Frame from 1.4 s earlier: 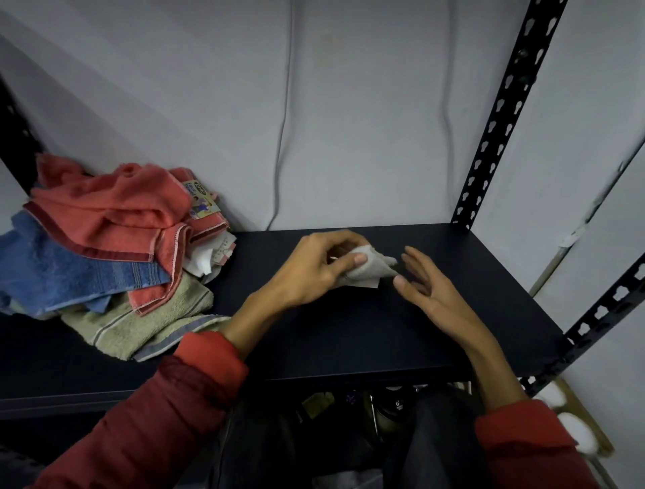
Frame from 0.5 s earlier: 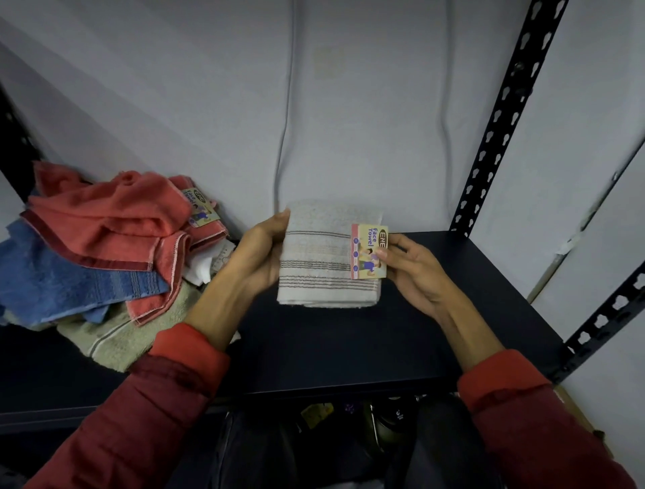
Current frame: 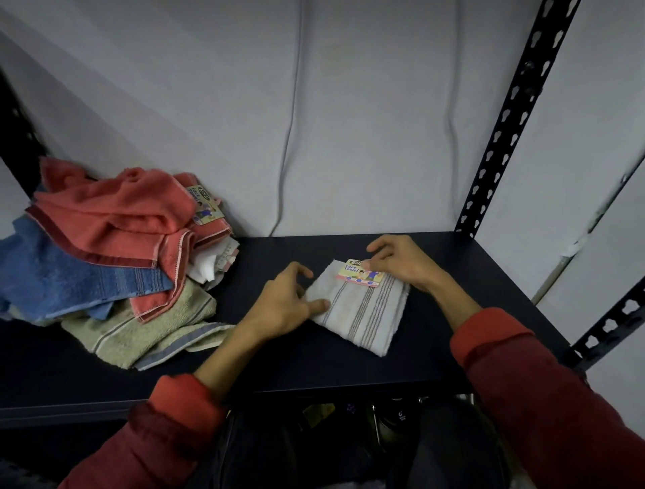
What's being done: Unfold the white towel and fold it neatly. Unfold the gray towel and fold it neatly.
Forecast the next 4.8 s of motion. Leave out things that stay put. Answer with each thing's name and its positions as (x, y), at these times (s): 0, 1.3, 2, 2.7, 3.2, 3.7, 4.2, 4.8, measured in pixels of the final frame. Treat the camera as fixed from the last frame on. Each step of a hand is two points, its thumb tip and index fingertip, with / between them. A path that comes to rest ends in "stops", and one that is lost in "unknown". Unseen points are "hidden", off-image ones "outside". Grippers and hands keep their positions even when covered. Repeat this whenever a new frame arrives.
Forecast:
white striped face towel: (360, 305) (363, 311) (384, 300) (441, 255) (444, 251) (456, 249) stops
light gray striped face towel: (214, 260) (214, 260) (214, 260) (214, 260) (214, 260) (214, 260) (214, 260) (188, 261)
left hand: (330, 302)/(313, 279) (362, 299)/(353, 272) (366, 291)/(364, 271) (346, 252)/(331, 237) (346, 252)/(332, 237) (345, 297)/(335, 268) (209, 266)/(201, 235) (146, 241)/(140, 210)
right hand: (362, 267)/(367, 254) (370, 295)/(374, 272) (377, 287)/(381, 266) (437, 245)/(439, 230) (447, 236)/(447, 236) (378, 280)/(379, 263) (251, 294)/(260, 274) (191, 267)/(192, 255)

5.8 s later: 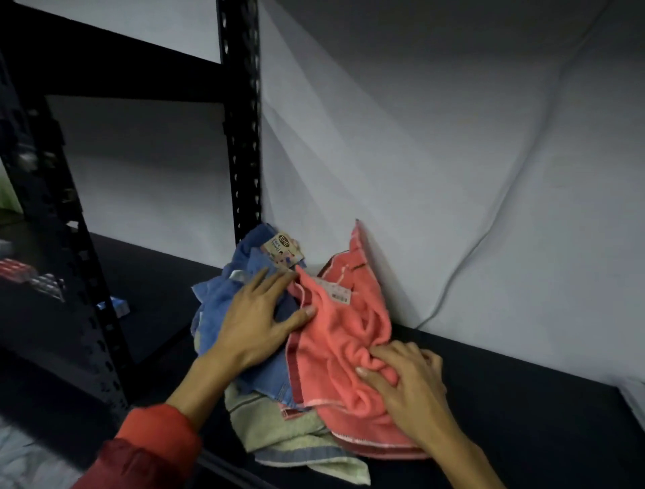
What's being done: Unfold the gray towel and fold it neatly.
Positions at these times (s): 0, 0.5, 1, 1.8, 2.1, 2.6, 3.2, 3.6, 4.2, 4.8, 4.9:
light gray striped face towel: (340, 293) (338, 271) (362, 269) (543, 433) (537, 455) (530, 452) (552, 478) outside (569, 485) outside outside
coral red face towel: (345, 348) (375, 357) stops
left hand: (310, 306)/(295, 271) (341, 293)/(320, 261) (366, 359)/(358, 314) (489, 432)/(499, 369) (522, 372)/(501, 377) (438, 405)/(446, 379) (422, 351)/(424, 350) (586, 482)/(573, 483) (526, 457)/(518, 466) (625, 353)/(594, 333) (630, 372)/(621, 365)
right hand: (361, 369)/(360, 357) (356, 269)/(355, 263) (384, 252)/(387, 252) (622, 409)/(619, 422) outside outside outside outside outside outside outside

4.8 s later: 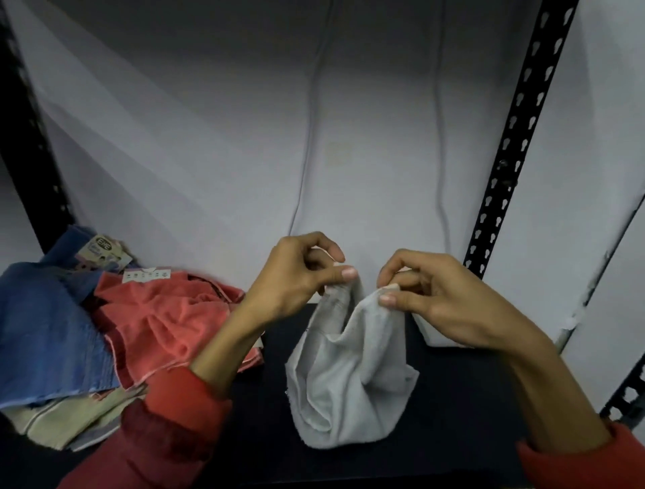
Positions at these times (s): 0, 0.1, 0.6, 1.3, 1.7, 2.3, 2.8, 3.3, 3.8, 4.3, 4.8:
light gray striped face towel: (350, 368) (353, 367) (348, 368) (350, 348) (350, 313) (355, 319) (360, 324) (347, 341) (337, 363) (324, 383) (320, 386)
left hand: (351, 271)/(339, 264) (355, 282)/(354, 279) (351, 272)/(350, 272) (326, 289)/(337, 261) (266, 316)/(275, 301) (254, 313)/(272, 321) (266, 304)/(268, 318) (244, 300)/(250, 293) (253, 317)/(252, 314) (304, 319)/(309, 318) (296, 334)/(306, 318)
right hand: (381, 296)/(376, 290) (372, 289)/(378, 284) (353, 283)/(357, 281) (360, 247)/(359, 255) (383, 219)/(386, 231) (407, 226)/(407, 236) (421, 240)/(421, 250) (409, 271)/(411, 282) (378, 293)/(384, 302) (310, 316)/(319, 322) (298, 348)/(310, 349)

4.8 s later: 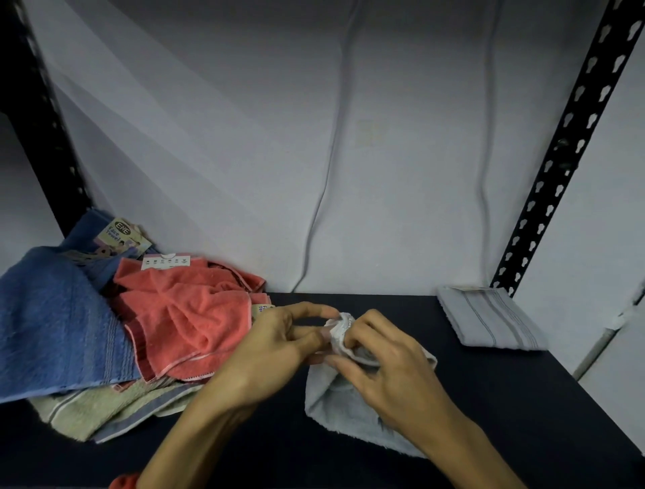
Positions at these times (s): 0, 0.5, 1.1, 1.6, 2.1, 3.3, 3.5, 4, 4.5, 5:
light gray striped face towel: (355, 393) (380, 387) (386, 388) (391, 393) (401, 366) (372, 311) (389, 360) (390, 388) (390, 387) (383, 379)
left hand: (326, 334)/(337, 316) (332, 358)/(338, 335) (347, 346)/(353, 333) (357, 350)/(372, 326) (340, 305)/(342, 302) (364, 184)/(354, 178) (329, 255)/(313, 263) (322, 330)/(321, 313) (353, 363)/(329, 323) (434, 369)/(422, 332)
right hand: (330, 351)/(343, 352) (400, 344)/(409, 340) (412, 347)/(416, 340) (417, 346)/(421, 339) (440, 304)/(451, 305) (433, 330)/(425, 339) (449, 338)/(457, 362) (440, 345)/(442, 342) (446, 381)/(445, 346) (471, 378)/(462, 353)

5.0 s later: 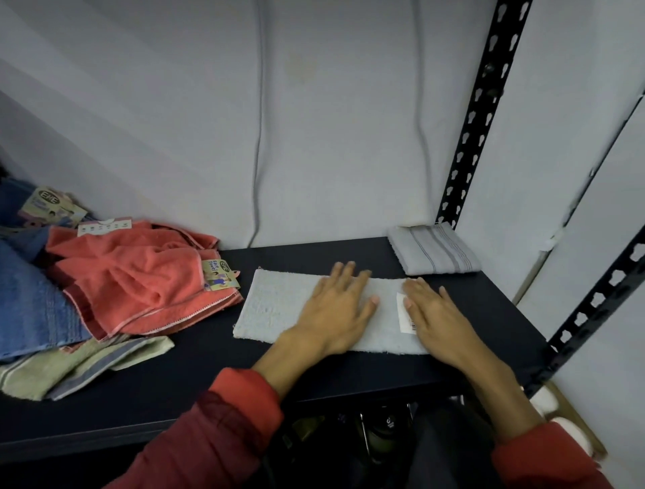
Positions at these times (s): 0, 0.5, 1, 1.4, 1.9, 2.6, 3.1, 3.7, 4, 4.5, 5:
light gray striped face towel: (333, 312) (332, 313) (334, 313) (327, 311) (333, 314) (305, 331) (303, 326) (301, 334) (301, 341) (305, 337) (323, 302)
left hand: (374, 295)/(366, 266) (388, 311)/(375, 277) (293, 291)/(271, 266) (388, 309)/(386, 282) (294, 294)/(273, 269) (240, 347)/(244, 339) (251, 355)/(247, 327) (262, 406)/(260, 375) (270, 425)/(260, 394) (257, 341)/(273, 318) (297, 260)/(302, 261)
right hand: (409, 299)/(404, 281) (407, 309)/(404, 281) (407, 309)/(402, 281) (408, 309)/(402, 282) (404, 311)/(398, 283) (349, 298)/(348, 275) (307, 343)/(315, 331) (333, 415)/(330, 373) (348, 400)/(340, 383) (356, 340)/(351, 331) (357, 263)/(356, 266)

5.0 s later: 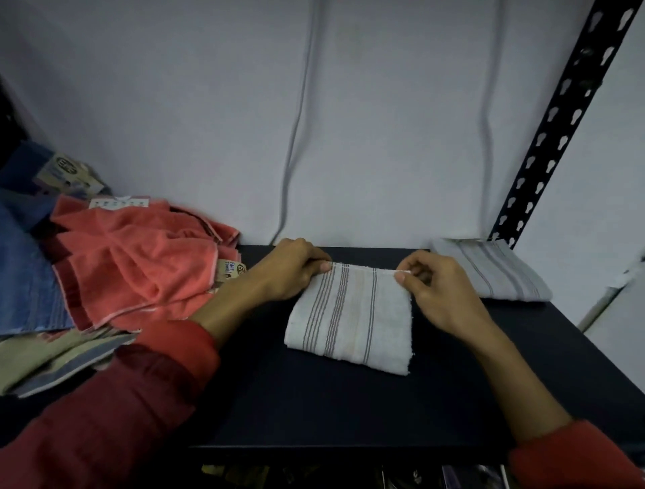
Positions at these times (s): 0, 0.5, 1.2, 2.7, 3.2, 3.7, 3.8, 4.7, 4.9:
light gray striped face towel: (353, 316) (347, 331) (366, 356) (368, 352) (377, 357) (397, 335) (375, 302) (396, 366) (391, 360)
left hand: (326, 262)/(332, 265) (321, 276)/(324, 279) (332, 287)/(332, 273) (380, 345)/(358, 293) (425, 408)/(409, 329) (389, 318)/(393, 312) (357, 263)/(368, 268) (361, 375)/(335, 351) (370, 363)/(347, 310)
right hand: (399, 274)/(398, 277) (389, 290)/(391, 295) (399, 295)/(394, 299) (386, 329)/(375, 293) (430, 326)/(415, 293) (429, 356)/(410, 312) (431, 337)/(419, 300) (415, 312)/(423, 282) (413, 306)/(431, 285)

